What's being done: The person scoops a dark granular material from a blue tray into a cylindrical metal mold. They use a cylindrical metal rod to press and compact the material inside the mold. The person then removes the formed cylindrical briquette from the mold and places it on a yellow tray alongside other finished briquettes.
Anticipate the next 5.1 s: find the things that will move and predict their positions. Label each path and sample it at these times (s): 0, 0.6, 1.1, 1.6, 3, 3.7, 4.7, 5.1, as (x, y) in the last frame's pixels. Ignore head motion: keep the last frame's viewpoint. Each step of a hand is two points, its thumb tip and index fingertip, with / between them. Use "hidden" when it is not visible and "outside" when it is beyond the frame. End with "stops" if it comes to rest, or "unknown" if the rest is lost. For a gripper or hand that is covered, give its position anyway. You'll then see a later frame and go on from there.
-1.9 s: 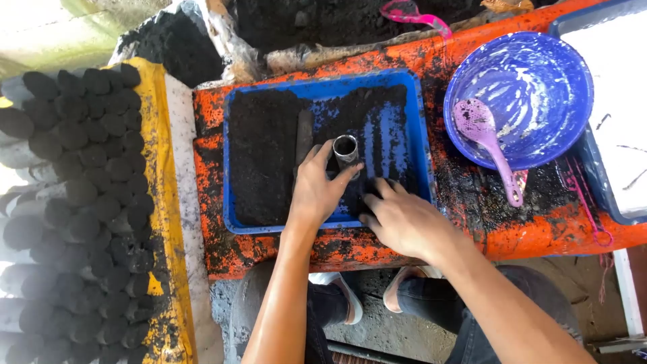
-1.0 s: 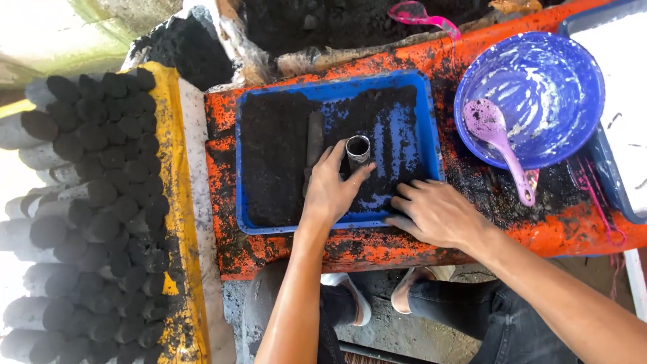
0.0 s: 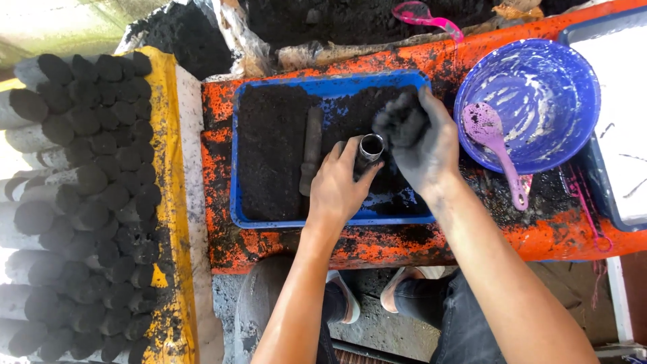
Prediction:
cylindrical metal mold: (369, 152) (359, 162) (364, 155) (361, 153) (371, 154) (365, 150) (370, 152) (367, 156)
left hand: (380, 165)/(362, 140) (373, 167)/(354, 147) (376, 165)/(352, 147) (374, 161)/(344, 143) (385, 164)/(361, 148) stops
right hand: (424, 86)/(404, 100) (355, 140)/(360, 135) (389, 147)/(349, 115) (394, 150)/(399, 136) (442, 87)/(422, 105) (378, 182)/(380, 158) (408, 86)/(380, 115) (359, 122)/(367, 120)

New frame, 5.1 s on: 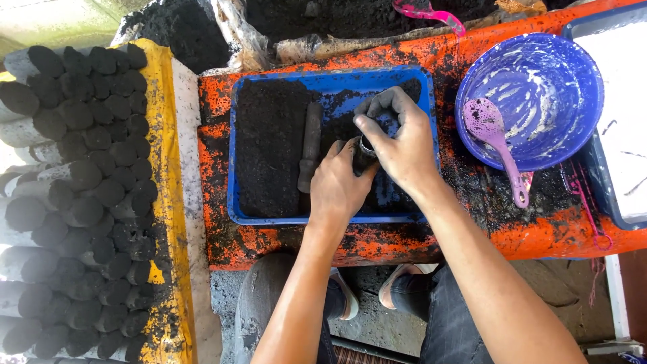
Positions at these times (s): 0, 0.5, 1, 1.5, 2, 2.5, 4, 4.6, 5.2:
cylindrical metal mold: (366, 152) (372, 138) (374, 141) (369, 147) (364, 157) (367, 163) (362, 164) (364, 161) (360, 156)
dark cylindrical pressing rod: (309, 148) (313, 127) (318, 125) (403, 40) (411, 114) (384, 126) (358, 143) (359, 142) (359, 129)
left hand: (376, 163)/(355, 142) (369, 154)/(355, 143) (369, 170)/(362, 168) (378, 164)/(353, 139) (378, 167)/(356, 143) (377, 173)/(363, 152) (374, 173)/(354, 155) (374, 173)/(359, 154) (371, 169)/(353, 155)
right hand: (358, 117)/(366, 115) (306, 169)/(303, 166) (316, 160)/(308, 162) (410, 52)/(442, 1) (418, 130)/(431, 94) (380, 111)/(439, 112) (354, 146)/(363, 126) (354, 157)/(366, 140) (341, 134)/(359, 100)

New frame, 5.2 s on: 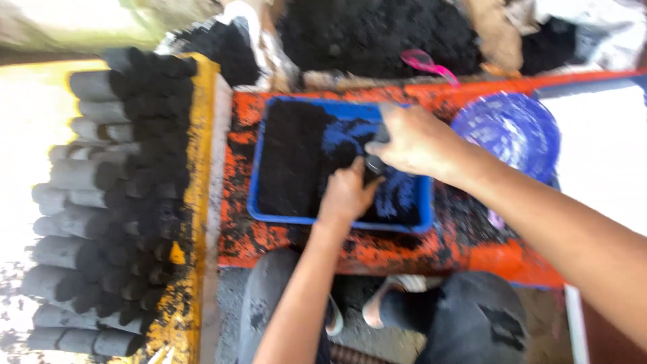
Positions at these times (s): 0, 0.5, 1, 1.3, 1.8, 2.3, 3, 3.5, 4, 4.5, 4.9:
cylindrical metal mold: (371, 170) (385, 175) (379, 197) (387, 204) (392, 207) (427, 199) (433, 198) (457, 200) stops
dark cylindrical pressing rod: (380, 144) (432, 225) (395, 251) (395, 246) (388, 257) (422, 253) (422, 249) (439, 247) stops
black cylindrical briquette: hidden hidden hidden (382, 157) (389, 164) (377, 162) (378, 171) (189, 241) outside (73, 358) outside
left hand: (380, 181)/(365, 169) (372, 158)/(358, 147) (396, 172)/(387, 178) (408, 180)/(397, 185) (415, 179)/(404, 187) (382, 160)/(376, 153) (389, 174)/(373, 165) (215, 239)/(182, 213) outside (88, 341)/(61, 347) (107, 348)/(74, 355)
right hand: (367, 145)/(382, 122) (425, 233)/(465, 216) (388, 269)/(395, 277) (390, 244)/(387, 253) (397, 242)/(380, 262) (429, 233)/(410, 241) (428, 229)/(413, 238) (450, 227)/(433, 236) (446, 225)/(426, 231) stops

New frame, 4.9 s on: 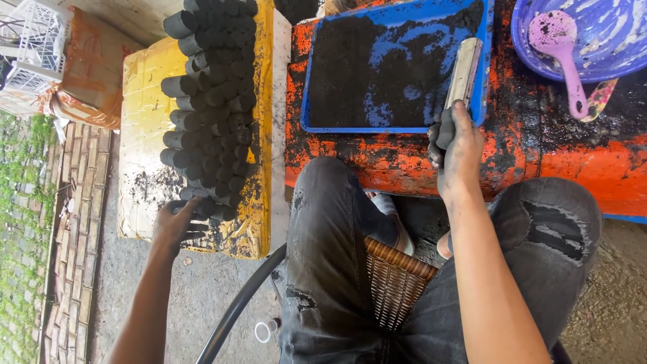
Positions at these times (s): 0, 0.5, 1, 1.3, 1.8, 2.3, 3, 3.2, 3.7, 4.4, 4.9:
cylindrical metal mold: (463, 73) (461, 72) (435, 76) (415, 84) (388, 72) (374, 71) (314, 58) (313, 56) (317, 54) (314, 55) (312, 55)
dark cylindrical pressing rod: (446, 128) (443, 129) (438, 127) (416, 129) (402, 100) (381, 117) (359, 57) (344, 47) (358, 44) (353, 46) (347, 45)
left hand: (199, 199)/(188, 205) (209, 196)/(196, 202) (263, 132)/(258, 118) (434, 63)/(422, 49) (384, 33)/(381, 42) (371, 27)/(371, 39) (282, 21)/(303, 34) (284, 23)/(303, 34) (292, 21)/(309, 30) (288, 23)/(304, 31) (285, 24)/(302, 30)
right hand: (456, 105)/(437, 119) (455, 106)/(436, 117) (421, 115)/(416, 116) (394, 133)/(394, 129) (405, 151)/(397, 169) (389, 174)/(406, 174) (365, 97)/(394, 98) (354, 80)/(379, 75) (362, 82)/(391, 52) (358, 84)/(386, 60) (360, 79)/(380, 61)

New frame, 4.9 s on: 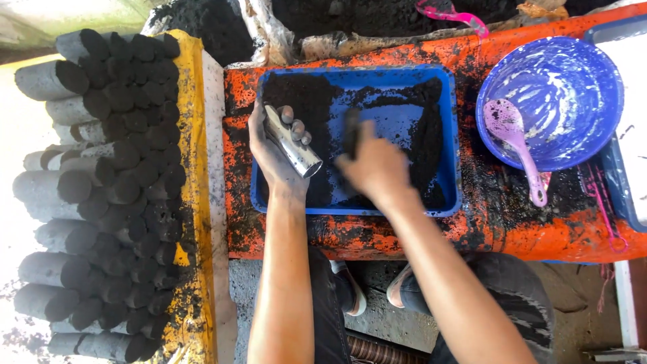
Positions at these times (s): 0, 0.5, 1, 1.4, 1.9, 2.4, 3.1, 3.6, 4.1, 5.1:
cylindrical metal mold: (292, 144) (293, 143) (289, 141) (283, 140) (288, 140) (286, 140) (290, 140) (383, 146) (372, 126) (369, 125)
dark cylindrical pressing rod: (350, 142) (329, 142) (349, 116) (317, 110) (379, 111) (377, 116) (339, 132) stops
left hand: (254, 102)/(277, 110) (256, 101)/(275, 115) (251, 98)/(272, 110) (244, 99)/(267, 107) (252, 100)/(272, 106) (250, 97)/(267, 107) (254, 97)/(272, 109) (360, 106)/(390, 119) (382, 144)/(365, 118) (385, 146)/(358, 119)
right hand: (341, 163)/(361, 141) (323, 153)/(344, 128) (351, 135)/(366, 118) (323, 126)/(340, 104) (381, 121)/(400, 107) (374, 130)/(403, 101) (412, 209)/(425, 209) (369, 164)/(380, 125) (402, 119)/(402, 120) (394, 196)/(392, 170)

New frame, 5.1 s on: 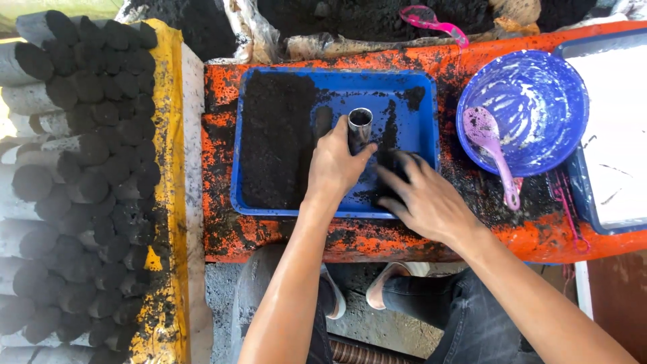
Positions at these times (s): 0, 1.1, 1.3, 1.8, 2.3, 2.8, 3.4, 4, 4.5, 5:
cylindrical metal mold: (359, 127) (374, 136) (376, 136) (377, 135) (378, 135) (380, 142) (377, 141) (374, 140) (366, 133) (368, 135)
left hand: (375, 149)/(348, 121) (388, 155)/(363, 127) (388, 155)/(364, 127) (392, 155)/(366, 126) (389, 154)/(367, 126) (391, 157)/(370, 129) (378, 157)/(370, 139) (379, 156)/(364, 134) stops
right hand: (383, 199)/(380, 174) (392, 208)/(394, 203) (392, 207)/(394, 207) (386, 184)/(398, 198) (432, 69)/(418, 77) (393, 82)/(389, 103) (369, 127)/(362, 125) (402, 181)/(392, 169) (381, 212)/(377, 202) (398, 200)/(397, 186)

